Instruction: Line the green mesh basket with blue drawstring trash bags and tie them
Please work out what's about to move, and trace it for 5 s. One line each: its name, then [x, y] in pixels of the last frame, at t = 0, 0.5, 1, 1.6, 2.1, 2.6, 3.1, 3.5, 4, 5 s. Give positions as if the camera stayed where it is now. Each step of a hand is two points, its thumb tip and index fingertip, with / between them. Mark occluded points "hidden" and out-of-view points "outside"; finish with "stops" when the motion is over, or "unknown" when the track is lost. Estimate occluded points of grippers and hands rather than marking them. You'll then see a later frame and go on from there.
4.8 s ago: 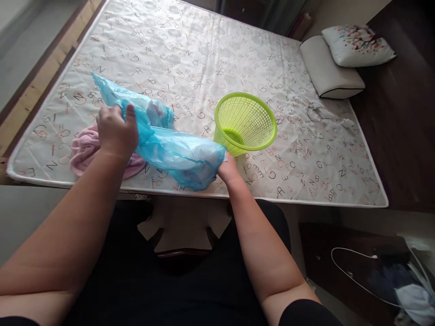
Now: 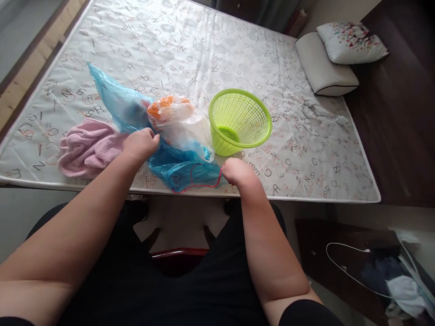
blue drawstring trash bag: [184, 168] [203, 160] [210, 153] [200, 155] [191, 159] [187, 157] stops
blue drawstring trash bag: [122, 104] [122, 104] [122, 104] [121, 106] [115, 123] [122, 119] [122, 119] [122, 119] [138, 143] [141, 148]
white and orange plastic bag: [180, 125] [180, 125] [184, 113] [186, 105] stops
left hand: [162, 141]/[157, 141] [178, 120]/[172, 104] unknown
right hand: [227, 172]/[225, 176] [213, 168]/[209, 170] [212, 168]/[209, 164] [206, 175]/[205, 168] [201, 168]/[201, 168] [193, 177]/[194, 171] [192, 170]/[194, 165] [191, 167]/[191, 164] [172, 155]/[172, 152] [177, 153]/[179, 150]

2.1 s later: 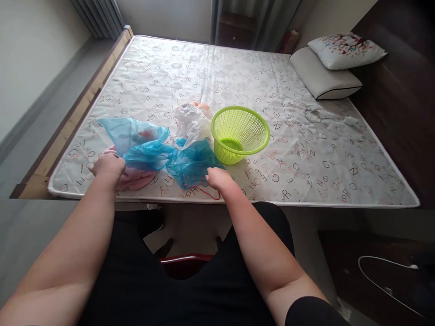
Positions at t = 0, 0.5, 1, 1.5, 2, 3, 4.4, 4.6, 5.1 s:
blue drawstring trash bag: [136, 143] [142, 139] [142, 139] [141, 139] [154, 157] [156, 161] [161, 166] [163, 166] [165, 168]
left hand: [123, 162]/[120, 158] [150, 176]/[144, 172] [164, 176]/[168, 168] [143, 155]/[144, 152] [154, 150]/[158, 148] [185, 164]/[185, 161] [184, 161]/[182, 161] [183, 163]/[183, 159] [176, 159]/[178, 159]
right hand: [207, 176]/[207, 176] [201, 185]/[201, 180] [200, 178]/[201, 173] [198, 175]/[199, 173] [181, 165]/[181, 162] [185, 163]/[187, 160] [185, 161]/[191, 164] [187, 160]/[192, 163] [187, 160]/[191, 159]

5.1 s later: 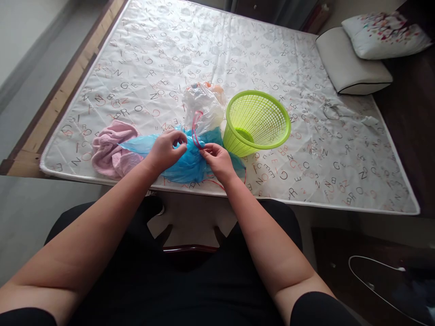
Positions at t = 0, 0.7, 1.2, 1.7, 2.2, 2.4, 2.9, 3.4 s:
left hand: [185, 147]/[187, 147] [192, 141]/[189, 147] [195, 147]/[196, 140] [186, 139]/[185, 139] [186, 143]/[186, 145] [197, 154]/[198, 145] [188, 144]/[189, 144] [181, 152]/[184, 151]
right hand: [198, 150]/[201, 148] [200, 152]/[200, 153] [197, 153]/[196, 152] [205, 149]/[204, 150] [212, 145]/[214, 146] [210, 149]/[215, 147] [217, 149]/[217, 152] [224, 146]/[226, 142]

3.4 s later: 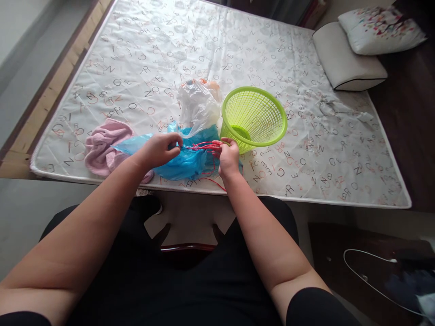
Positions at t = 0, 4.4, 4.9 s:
blue drawstring trash bag: [167, 156] [128, 127] [130, 140]
small white and orange plastic bag: hidden [206, 151] [192, 172]
left hand: [176, 151]/[180, 149] [42, 99]/[57, 96] unknown
right hand: [220, 143]/[222, 139] [209, 149]/[208, 150] [201, 169]/[202, 165]

